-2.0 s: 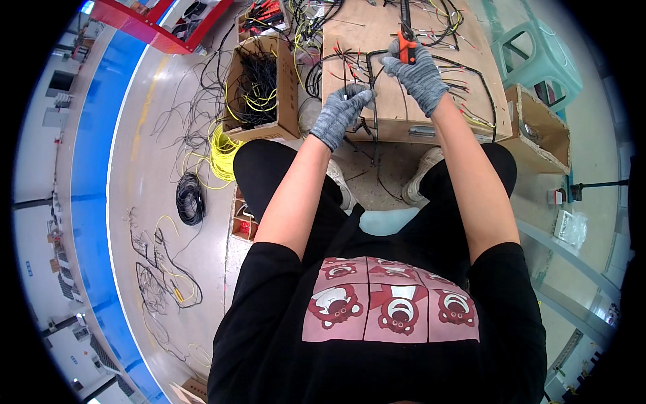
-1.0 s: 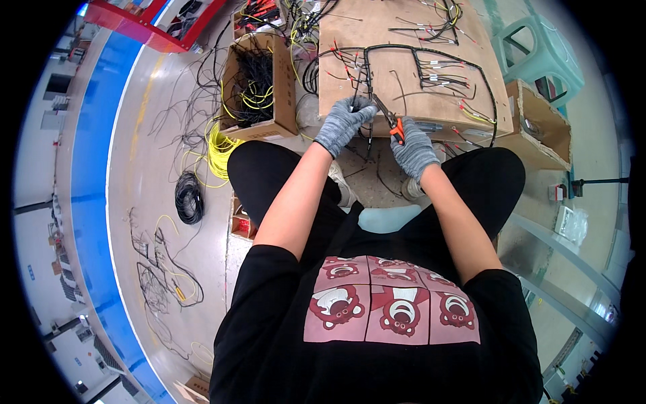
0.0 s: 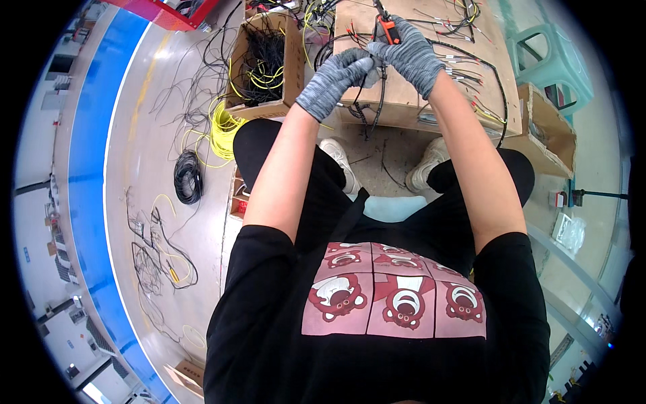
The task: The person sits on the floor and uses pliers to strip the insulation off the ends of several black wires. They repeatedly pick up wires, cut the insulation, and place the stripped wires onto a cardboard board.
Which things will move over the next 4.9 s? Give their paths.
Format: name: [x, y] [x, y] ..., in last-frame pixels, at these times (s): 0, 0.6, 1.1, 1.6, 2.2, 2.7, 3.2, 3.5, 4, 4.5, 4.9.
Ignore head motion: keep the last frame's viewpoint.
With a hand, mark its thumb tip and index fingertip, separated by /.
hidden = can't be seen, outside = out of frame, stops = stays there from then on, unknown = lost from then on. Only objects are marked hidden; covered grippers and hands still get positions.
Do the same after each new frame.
orange-handled wire strippers: [388, 26] [412, 95] [403, 126] [413, 86] [401, 121] [390, 119] [422, 110] [421, 101] [432, 99] [408, 90] [440, 45]
black wire harness with white labels: [380, 69] [382, 78] [383, 90] [379, 87] [384, 94] [382, 93] [382, 85] [383, 75] [383, 66] [383, 66] [376, 64]
left hand: [372, 62]/[375, 64] [370, 77]/[375, 82] [379, 106]/[379, 110] [315, 89]/[319, 89] [320, 128]/[324, 134] [340, 107]/[342, 109] [348, 86]/[340, 90] [359, 69]/[352, 71] [371, 66]/[363, 63] [367, 61]/[359, 62] [372, 61]/[367, 62]
right hand: [365, 46]/[377, 37] [407, 110]/[417, 95] [400, 132]/[408, 123] [413, 99]/[426, 90] [386, 129]/[391, 127] [378, 130]/[381, 123] [415, 115]/[428, 112] [410, 110]/[418, 109] [423, 108]/[432, 100] [419, 97]/[419, 86] [425, 54]/[432, 51]

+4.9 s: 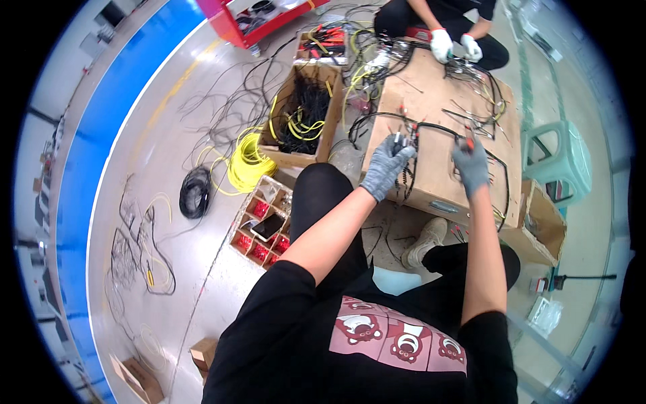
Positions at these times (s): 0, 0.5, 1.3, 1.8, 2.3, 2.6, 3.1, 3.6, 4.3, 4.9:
orange-handled wire strippers: [469, 142] [441, 128] [445, 143] [447, 141] [451, 138] [449, 142] [452, 146] [437, 169] stops
black wire harness with white labels: [415, 151] [416, 149] [422, 149] [423, 149] [422, 145] [422, 145] [427, 147] stops
left hand: [412, 148]/[407, 147] [418, 152]/[416, 153] [431, 152]/[427, 153] [430, 153]/[429, 152] [428, 151]/[428, 150] [426, 155]/[425, 154] [422, 148]/[422, 148] [417, 154]/[417, 152] stops
right hand: [454, 148]/[461, 146] [427, 137]/[434, 128] [433, 152]/[444, 131] [433, 149]/[445, 130] [433, 145]/[444, 131] [431, 147]/[444, 133] [434, 152]/[445, 145] [442, 185]/[450, 165] [442, 187]/[450, 168] [436, 186]/[443, 172]

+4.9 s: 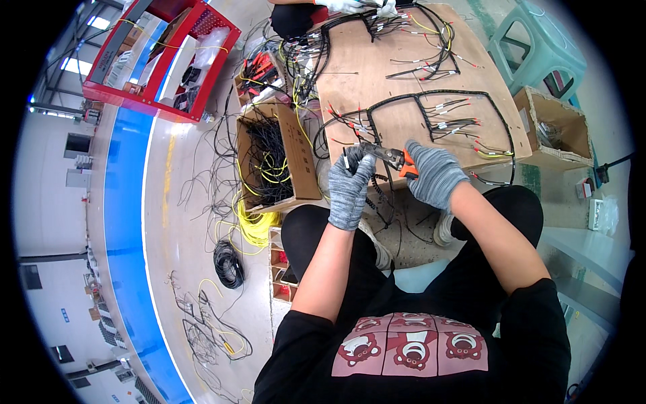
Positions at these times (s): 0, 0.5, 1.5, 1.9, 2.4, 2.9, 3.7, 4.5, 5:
orange-handled wire strippers: [401, 161] [419, 129] [399, 154] [399, 155] [401, 156] [427, 128] [400, 154] [395, 159] [401, 167]
left hand: [370, 158]/[369, 152] [353, 145]/[349, 139] [371, 155]/[372, 150] [371, 156]/[371, 152] [370, 155]/[373, 148] [365, 155]/[367, 149] [359, 150]/[360, 147] [363, 155]/[364, 153] [366, 158]/[368, 157]
right hand: [409, 177]/[411, 155] [408, 151]/[403, 140] [416, 168]/[413, 136] [417, 170]/[413, 136] [416, 170]/[413, 140] [419, 147]/[412, 139] [410, 168]/[410, 143] [411, 175]/[408, 142] [399, 178]/[394, 172]

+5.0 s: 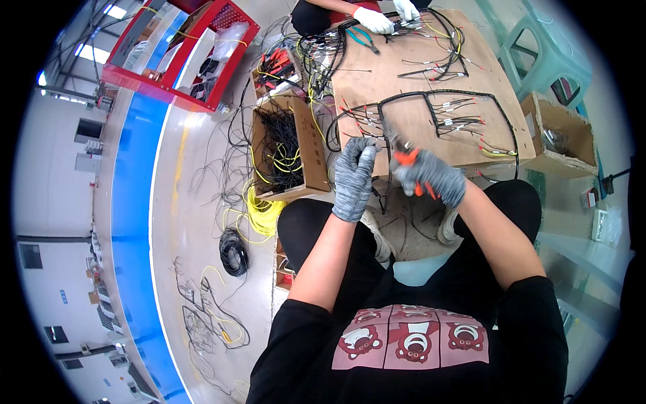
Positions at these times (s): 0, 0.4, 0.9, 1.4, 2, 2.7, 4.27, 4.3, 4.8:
orange-handled wire strippers: [405, 157] [421, 143] [412, 140] stops
black wire harness with white labels: [386, 137] [384, 171] [381, 178] [378, 165] [377, 148] [381, 144] stops
left hand: [372, 147]/[374, 147] [377, 202]/[378, 196] [361, 203]/[361, 199] [320, 190]/[316, 184] [344, 172]/[340, 169] [352, 163]/[347, 165] [340, 156]/[340, 162] [340, 156]/[339, 162] [337, 158]/[336, 156]
right hand: [402, 166]/[398, 162] [419, 157]/[432, 138] [393, 174]/[390, 163] [384, 209]/[382, 203] [402, 197]/[401, 192] [398, 206]/[395, 197] [400, 195]/[402, 190] [400, 196]/[401, 191] [399, 208]/[398, 201]

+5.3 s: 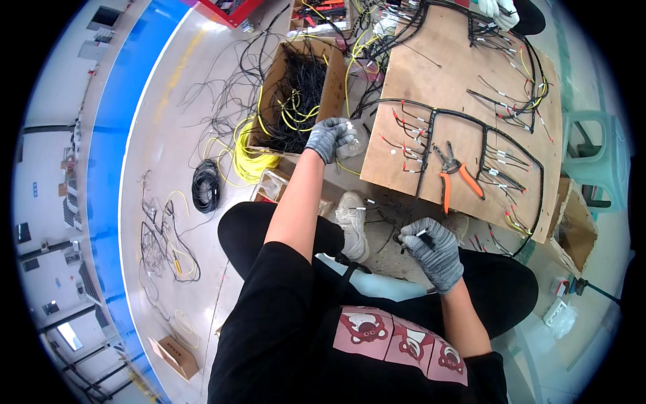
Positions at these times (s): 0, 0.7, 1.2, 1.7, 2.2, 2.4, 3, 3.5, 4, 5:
black wire harness with white labels: [423, 170] [436, 174] [436, 174] [440, 190] [445, 151] [442, 146] [432, 148] [443, 198] [444, 190] [428, 180]
red-handled crimping pliers: hidden hidden hidden hidden [449, 309] [449, 309] [437, 294] [433, 282] [451, 290] [524, 200]
bunch of small white terminals: [349, 131] [453, 124] [461, 136] stops
left hand: [346, 125]/[347, 121] [449, 128]/[455, 126] [476, 131]/[480, 125] [416, 217]/[412, 209] [376, 172]/[379, 167] [369, 166]/[372, 163] [378, 176]/[378, 171] [403, 201]/[404, 197] [405, 197]/[406, 193] [413, 222]/[417, 215]
right hand: [406, 239]/[407, 233] [400, 227]/[401, 218] [403, 217]/[406, 212] [402, 217]/[408, 208] [505, 313]/[507, 309] [461, 316]/[459, 317] [421, 298]/[427, 295] [433, 275]/[436, 277] [443, 297]/[446, 294] [480, 151]/[473, 141]

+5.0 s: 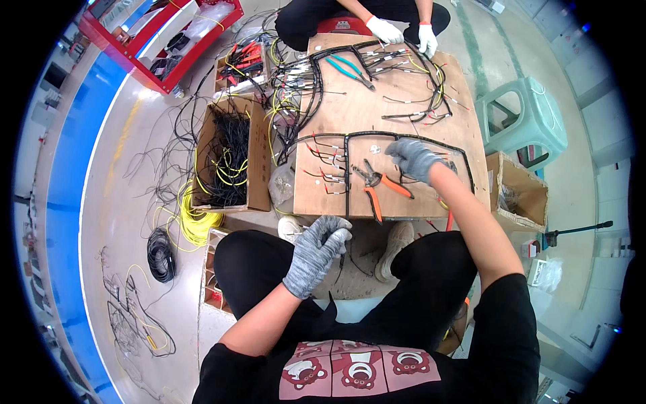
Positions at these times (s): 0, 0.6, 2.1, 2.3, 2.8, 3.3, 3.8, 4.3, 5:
black wire harness with white labels: [347, 194] [345, 195] [344, 206] [344, 203] [361, 196] [353, 196] [355, 195] [357, 198] [356, 190]
single small white terminal: hidden hidden [356, 216] [357, 219] [362, 216] [380, 223] [378, 218] hidden hidden
left hand: [344, 233]/[347, 227] [345, 236]/[349, 231] [354, 228]/[353, 224] [352, 224]/[345, 216] [359, 233]/[360, 212] [358, 232]/[359, 214] [357, 228]/[359, 214] [367, 236]/[368, 214] [361, 228]/[359, 204]
right hand: [396, 158]/[389, 152] [379, 155]/[382, 151] [362, 213]/[358, 211] [361, 216]/[360, 215] [362, 224]/[358, 224] [390, 224]/[383, 220] [381, 219]/[385, 223] [370, 232]/[369, 227] [448, 220]/[474, 192]

